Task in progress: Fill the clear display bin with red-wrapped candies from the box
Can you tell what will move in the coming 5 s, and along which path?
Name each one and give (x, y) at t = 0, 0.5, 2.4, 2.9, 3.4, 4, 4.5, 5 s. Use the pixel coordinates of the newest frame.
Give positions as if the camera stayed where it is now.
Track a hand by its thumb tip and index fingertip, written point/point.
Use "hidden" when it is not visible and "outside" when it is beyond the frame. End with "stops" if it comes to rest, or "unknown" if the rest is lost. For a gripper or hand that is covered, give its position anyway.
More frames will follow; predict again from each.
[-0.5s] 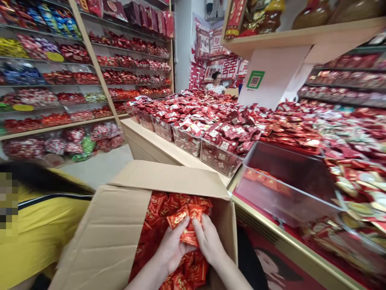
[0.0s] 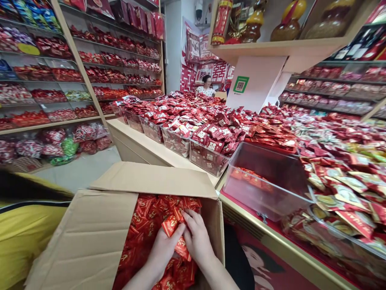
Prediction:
bunch of red-wrapped candies: (178, 228) (178, 230) (272, 166) hidden hidden hidden hidden hidden
bunch of red-wrapped candies: hidden hidden hidden hidden hidden outside (207, 286) (203, 269)
left hand: (187, 226)/(185, 221) (178, 216)/(179, 222) unknown
right hand: (185, 227)/(181, 213) (191, 222)/(191, 221) (259, 177)/(257, 174) unknown

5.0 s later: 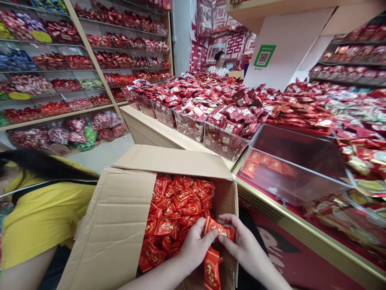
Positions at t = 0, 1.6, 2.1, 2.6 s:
bunch of red-wrapped candies: (217, 240) hidden (252, 172) (252, 172)

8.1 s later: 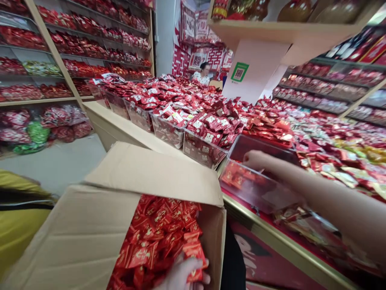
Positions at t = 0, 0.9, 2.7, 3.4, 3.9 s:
open cardboard box: (133, 226) (133, 226) (133, 226) (117, 254) (134, 242)
bunch of red-wrapped candies: hidden (192, 246) (248, 186) stops
bunch of red-wrapped candies: hidden hidden (202, 287) (191, 289) (193, 274)
right hand: (242, 162)/(249, 166) (212, 229)/(210, 230) unknown

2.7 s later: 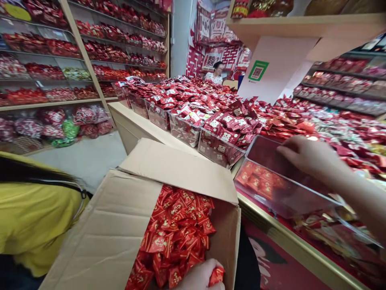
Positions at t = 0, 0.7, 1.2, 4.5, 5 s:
open cardboard box: (154, 222) (141, 239) (153, 233) (150, 241) (150, 241)
bunch of red-wrapped candies: (217, 276) (207, 276) (207, 263) hidden hidden
left hand: (221, 287)/(226, 275) (210, 287)/(216, 278) (211, 277)/(213, 268) unknown

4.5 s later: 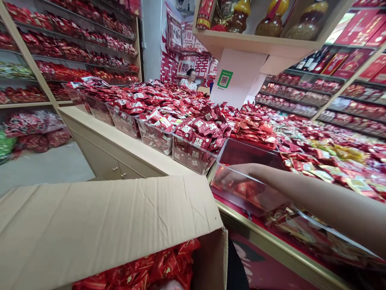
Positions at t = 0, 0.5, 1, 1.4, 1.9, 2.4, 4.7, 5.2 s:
bunch of red-wrapped candies: hidden hidden hidden (161, 257) (154, 280) (167, 280) (229, 160) (227, 164)

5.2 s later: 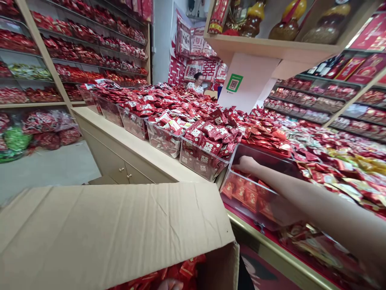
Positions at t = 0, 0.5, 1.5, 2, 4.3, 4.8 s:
bunch of red-wrapped candies: hidden hidden hidden hidden (180, 279) outside
right hand: (232, 165)/(237, 168) (247, 151)/(254, 158) outside unknown

